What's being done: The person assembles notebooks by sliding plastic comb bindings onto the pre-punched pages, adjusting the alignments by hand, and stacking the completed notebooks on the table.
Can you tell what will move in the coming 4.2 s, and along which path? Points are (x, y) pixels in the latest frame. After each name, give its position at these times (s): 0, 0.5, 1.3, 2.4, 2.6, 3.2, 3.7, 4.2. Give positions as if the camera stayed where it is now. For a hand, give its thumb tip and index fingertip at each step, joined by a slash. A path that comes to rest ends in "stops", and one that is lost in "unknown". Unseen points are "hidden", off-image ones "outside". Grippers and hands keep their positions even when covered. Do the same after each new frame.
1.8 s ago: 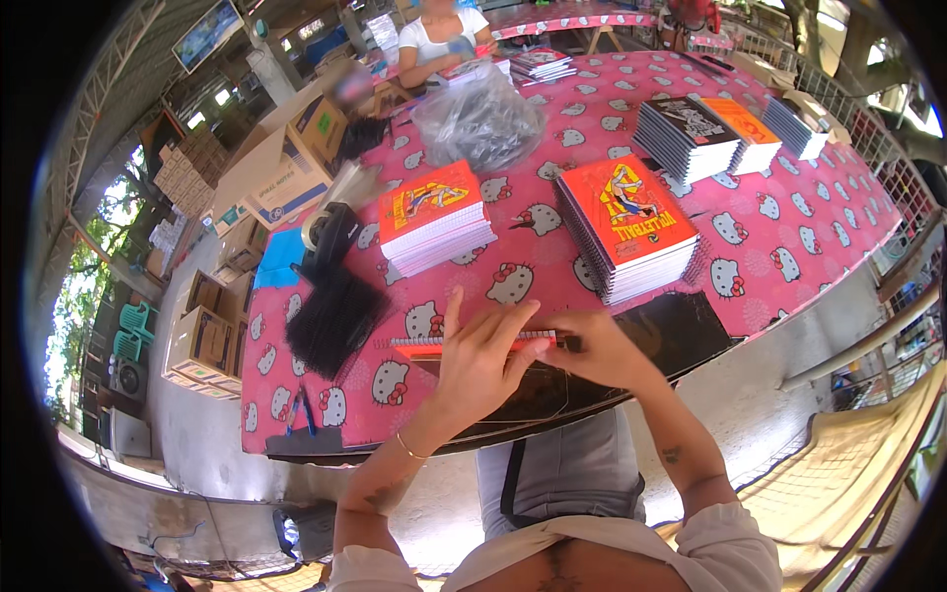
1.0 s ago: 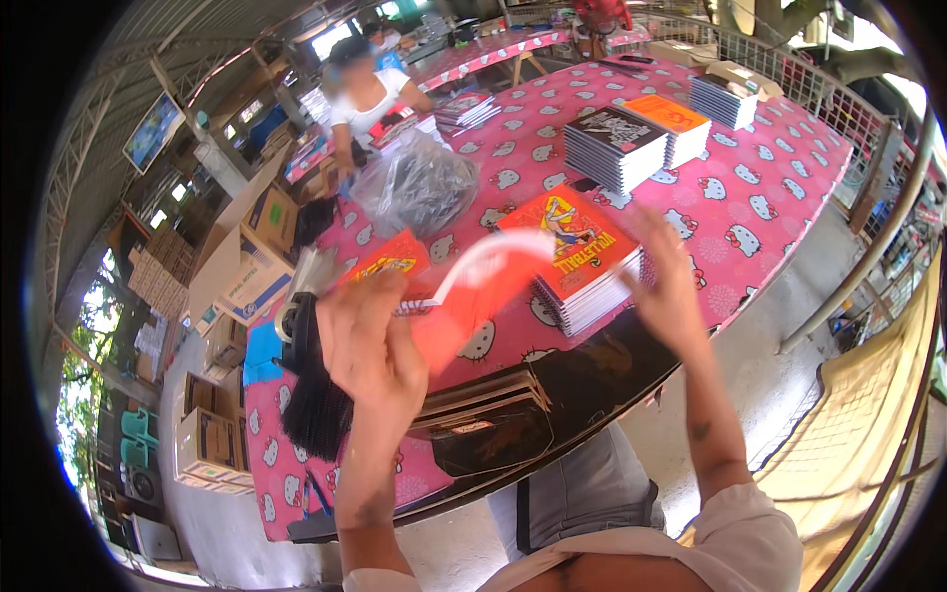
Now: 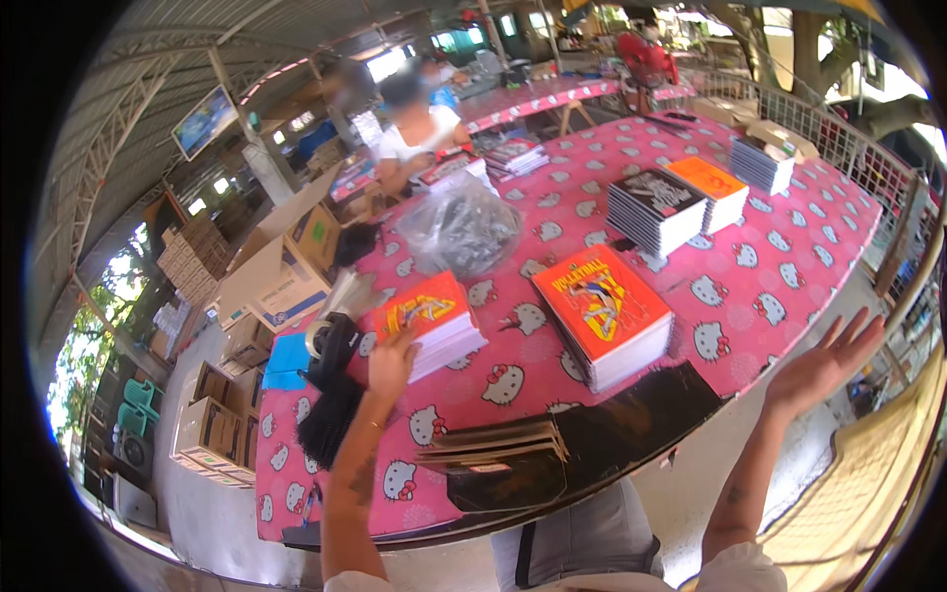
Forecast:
orange volleyball notebook: (422, 308) (493, 408) (474, 444) (506, 428) (504, 428) (509, 428) (508, 427) (516, 423)
black spiral binding coil: hidden hidden hidden (407, 455) (410, 451) (417, 444) stops
left hand: (420, 344)/(416, 327) (440, 406)/(447, 386) (400, 465)/(389, 443) (431, 458)/(425, 443) (438, 449)/(430, 436) (447, 449)/(443, 431) (453, 442)/(445, 419) (506, 466)/(459, 430)
right hand: (826, 356)/(868, 317) (546, 433)/(555, 380) (521, 451)/(530, 408) (463, 437)/(457, 427) (460, 437)/(457, 429) (462, 442)/(462, 433) (499, 439)/(493, 427) (502, 453)/(484, 428)

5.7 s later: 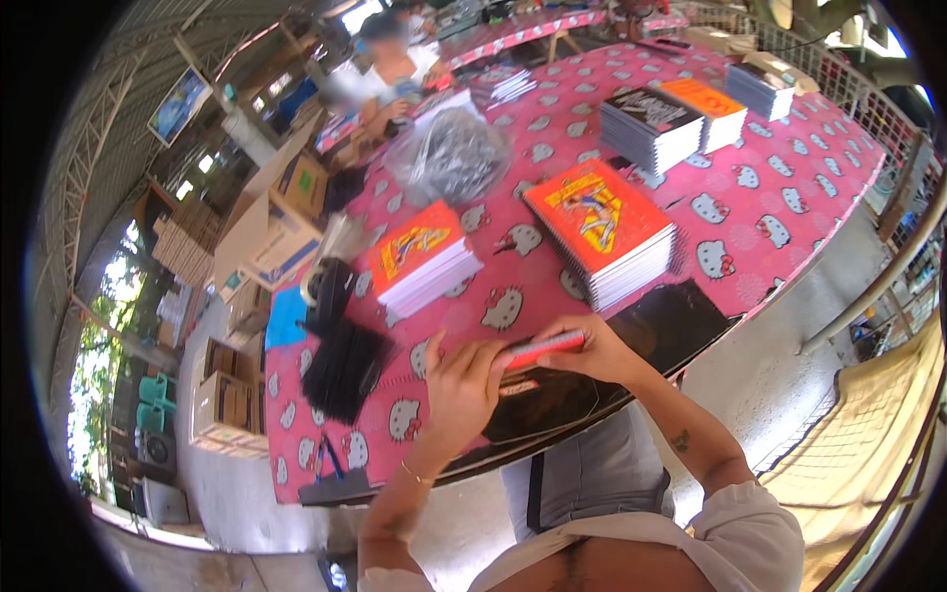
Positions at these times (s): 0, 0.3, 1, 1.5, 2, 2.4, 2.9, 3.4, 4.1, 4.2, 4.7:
orange volleyball notebook: (515, 357) (484, 368) (475, 368) (473, 372) (470, 371) (558, 320) (614, 274) (602, 211) (588, 211) stops
orange volleyball notebook: (416, 246) (416, 246) (416, 246) (416, 246) (416, 246) (416, 246) (416, 246) (416, 246) (412, 243) (392, 251) (499, 336)
black spiral binding coil: (473, 363) (456, 369) (458, 366) (463, 367) (470, 364) (602, 249) hidden hidden hidden hidden hidden
left hand: (521, 381)/(484, 340) (539, 405)/(487, 357) (552, 399)/(504, 342) (529, 362)/(518, 338) (515, 365)/(509, 348) (592, 251)/(593, 227) (578, 209)/(571, 177) (562, 172)/(543, 156) (399, 285)/(402, 271) (387, 283)/(389, 267) (445, 331)/(452, 313)
right hand: (540, 363)/(531, 335) (518, 367)/(513, 351) (526, 369)/(511, 346) (540, 366)/(530, 347) (533, 349)/(543, 336) (578, 312)/(614, 207) (660, 200)/(644, 150) (643, 216)/(641, 184) (568, 278)/(572, 240) (559, 292)/(564, 239) (544, 358)/(544, 328)

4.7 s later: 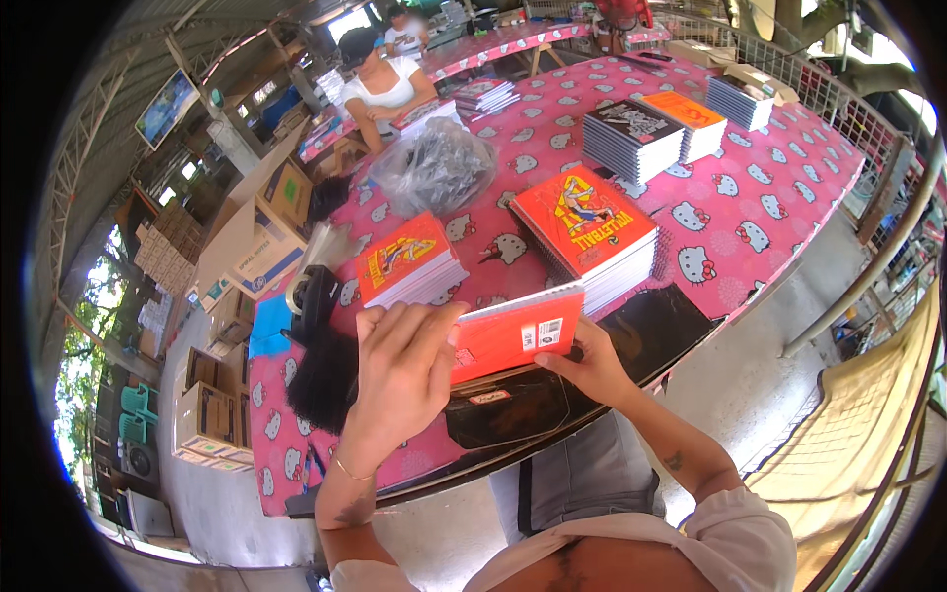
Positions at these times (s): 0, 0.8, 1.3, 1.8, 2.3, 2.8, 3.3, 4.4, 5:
orange volleyball notebook: (496, 337) (483, 369) (508, 363) stops
black spiral binding coil: hidden hidden (364, 375) (393, 409) (398, 403) (407, 400) (420, 386) (434, 377) (446, 376)
left hand: (447, 328)/(455, 311) (422, 407)/(407, 386) (369, 375)/(362, 371) (429, 401)/(421, 384) (436, 397)/(426, 382) (440, 391)/(433, 373) (455, 384)/(430, 352) (503, 384)/(451, 333) (510, 392)/(485, 348)
right hand: (539, 359)/(538, 331) (523, 373)/(532, 328) (543, 361)/(558, 311) (462, 387)/(454, 375) (465, 387)/(450, 377) (467, 387)/(458, 375) (493, 372)/(485, 365) (521, 357)/(512, 350) (543, 369)/(533, 341)

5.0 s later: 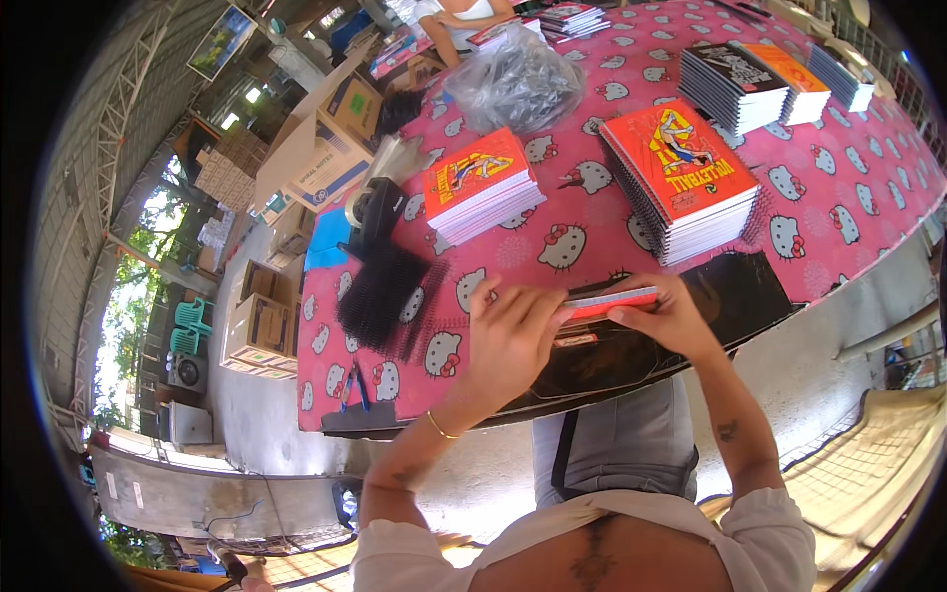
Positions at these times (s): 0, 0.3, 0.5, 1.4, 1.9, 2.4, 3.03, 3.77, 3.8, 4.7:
orange volleyball notebook: (571, 308) (552, 318) (543, 320) (537, 321) (538, 320) (529, 322) (531, 320) (516, 326) stops
left hand: (570, 339)/(549, 286) (593, 364)/(554, 306) (584, 355)/(532, 287) (550, 328)/(547, 310) (593, 345)/(551, 287) (605, 356)/(568, 296) (612, 348)/(572, 283) (584, 321)/(579, 300) (586, 322)/(581, 298) (580, 320)/(570, 305)
right hand: (610, 320)/(604, 287) (589, 319)/(587, 302) (579, 323)/(580, 306) (577, 323)/(577, 307) (578, 319)/(578, 302) (583, 317)/(576, 303) (587, 319)/(580, 305) (595, 319)/(593, 302) (595, 319)/(594, 304) (598, 309)/(595, 297)

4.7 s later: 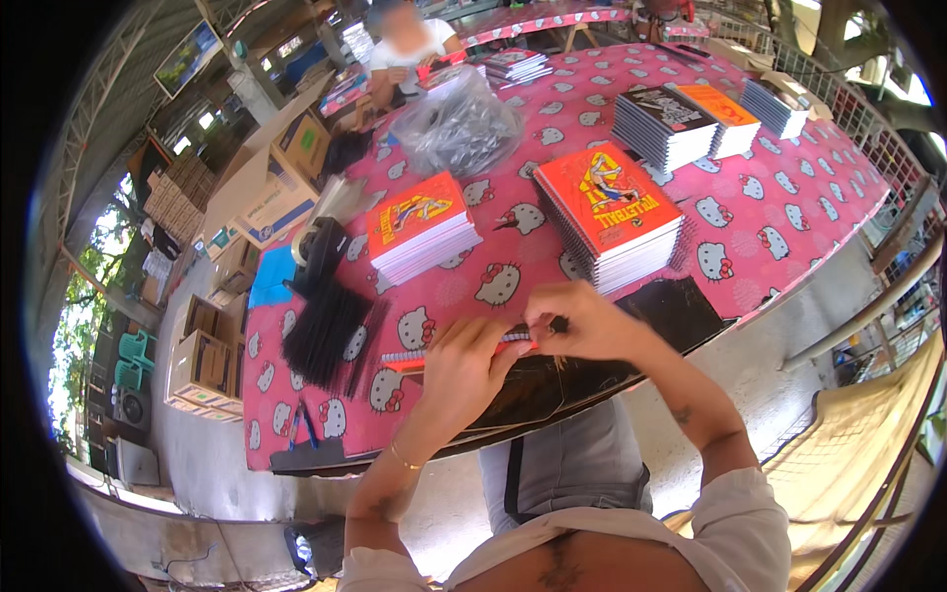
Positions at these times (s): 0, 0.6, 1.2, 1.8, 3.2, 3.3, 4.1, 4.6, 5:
orange volleyball notebook: (462, 351) (601, 171) (604, 197) stops
orange volleyball notebook: (416, 212) (416, 212) (410, 215) (497, 293) (511, 340) (513, 340) stops
black spiral binding coil: (462, 345) (554, 185) hidden hidden hidden hidden hidden hidden hidden
black spiral binding coil: hidden hidden hidden hidden (365, 334) (394, 352) (409, 362) (414, 361) (423, 354)
left hand: (519, 348)/(510, 334) (568, 213)/(584, 201) (454, 232)/(455, 210) (414, 254)/(421, 242) (379, 332)/(372, 319) (406, 349)/(399, 332) (431, 360)/(424, 341) (440, 359)/(436, 337) (445, 359)/(440, 334)
right hand: (536, 338)/(533, 327) (664, 223)/(670, 195) (716, 242)/(724, 212) (560, 324)/(566, 288) (528, 342)/(547, 292) (477, 360)/(474, 322) (462, 360)/(462, 349) (472, 357)/(461, 346) (500, 348)/(487, 338)

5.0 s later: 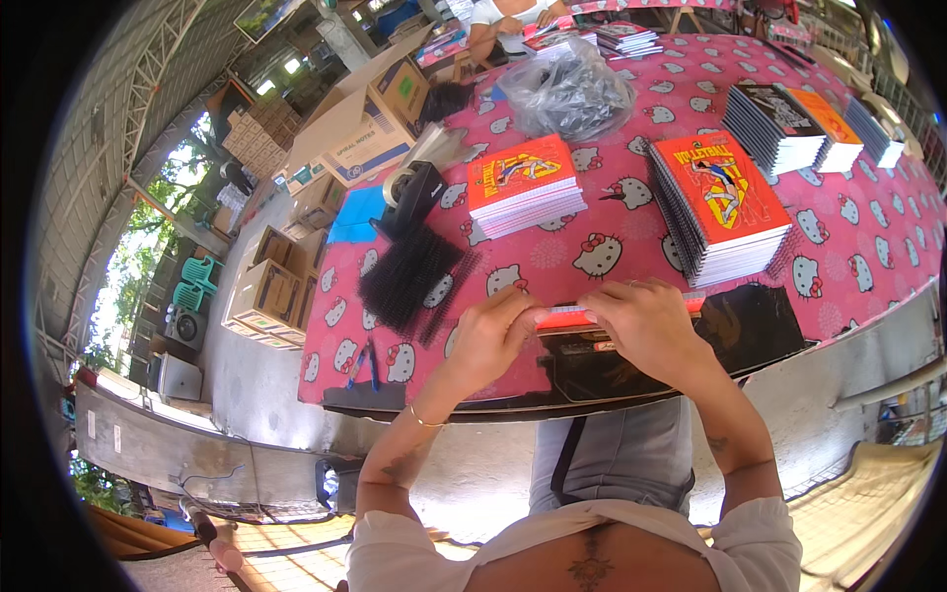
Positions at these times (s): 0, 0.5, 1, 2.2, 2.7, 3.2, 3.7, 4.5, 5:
orange volleyball notebook: (618, 311) (616, 309) (606, 311) (588, 317) (572, 322) (553, 315) (549, 313) (545, 316) (754, 146)
black spiral binding coil: (518, 312) (522, 308) (531, 307) (553, 309) (555, 311) (548, 306) (547, 305) (545, 309) (791, 160)
left hand: (540, 321)/(539, 295) (591, 340)/(535, 280) (600, 347)/(551, 281) (624, 357)/(580, 292) (628, 381)/(609, 313) (629, 372)/(589, 300) (629, 349)/(593, 280) (603, 324)/(602, 313) (754, 134)/(738, 70)
right hand: (600, 320)/(590, 307) (599, 317)/(596, 309) (629, 318)/(626, 305) (627, 321)/(627, 305) (628, 324)/(627, 312) (608, 331)/(602, 312) (607, 330)/(607, 320) (612, 320)/(633, 307) (738, 251)/(764, 175)

